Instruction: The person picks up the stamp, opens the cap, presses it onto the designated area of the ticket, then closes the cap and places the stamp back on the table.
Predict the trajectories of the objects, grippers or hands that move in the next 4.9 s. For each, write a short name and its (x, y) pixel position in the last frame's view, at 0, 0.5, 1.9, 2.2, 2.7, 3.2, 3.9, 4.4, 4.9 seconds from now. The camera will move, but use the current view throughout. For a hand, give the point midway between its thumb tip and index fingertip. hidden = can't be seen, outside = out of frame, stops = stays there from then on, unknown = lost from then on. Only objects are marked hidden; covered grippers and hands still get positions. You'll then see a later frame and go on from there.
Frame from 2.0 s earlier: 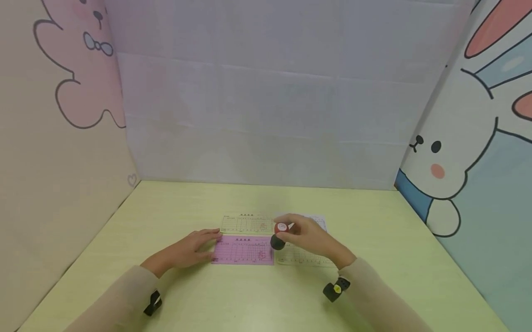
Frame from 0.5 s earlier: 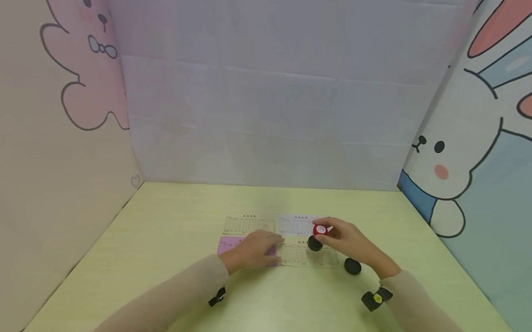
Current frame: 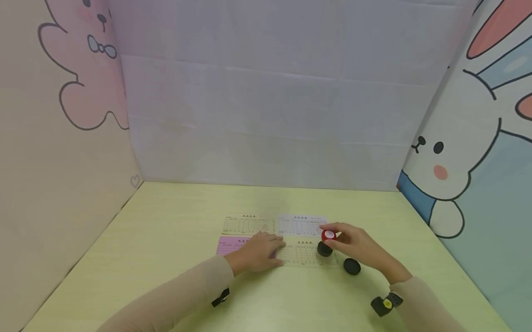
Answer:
red-handled stamp with black base: (327, 243) (331, 248) (330, 252) (330, 252) (330, 252) (330, 252) (330, 253) (330, 250) (337, 244)
right hand: (322, 237) (325, 242) (328, 242) (328, 243) (327, 243) (326, 244) (327, 243) (325, 243) (333, 237)

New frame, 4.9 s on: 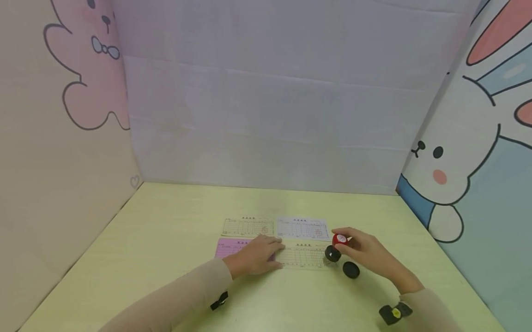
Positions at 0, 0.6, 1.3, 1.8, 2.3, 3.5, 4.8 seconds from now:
red-handled stamp with black base: (337, 246) (351, 248) (374, 251) (380, 252) (380, 252) (366, 248) (330, 241)
round black stamp cap: (351, 270) (351, 270) (351, 270) (352, 270) (352, 271) (338, 252) (315, 240)
left hand: (282, 256) (300, 257) (341, 267) (353, 271) (352, 272) (337, 255) (314, 241)
right hand: (333, 240) (348, 241) (370, 243) (378, 244) (377, 244) (369, 242) (339, 242)

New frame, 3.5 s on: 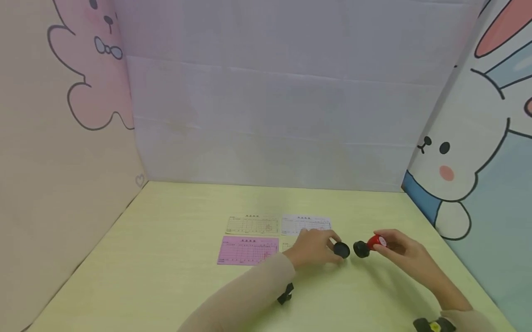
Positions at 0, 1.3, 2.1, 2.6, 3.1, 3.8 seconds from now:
red-handled stamp with black base: (370, 245) (334, 239) (331, 238) (332, 235) (333, 236) (357, 246)
round black stamp cap: (342, 250) (318, 237) (317, 237) (318, 234) (320, 240) (353, 254)
left hand: (341, 253) (318, 239) (317, 237) (318, 234) (318, 234) (297, 232)
right hand: (373, 240) (343, 240) (339, 237) (339, 235) (341, 232) (354, 237)

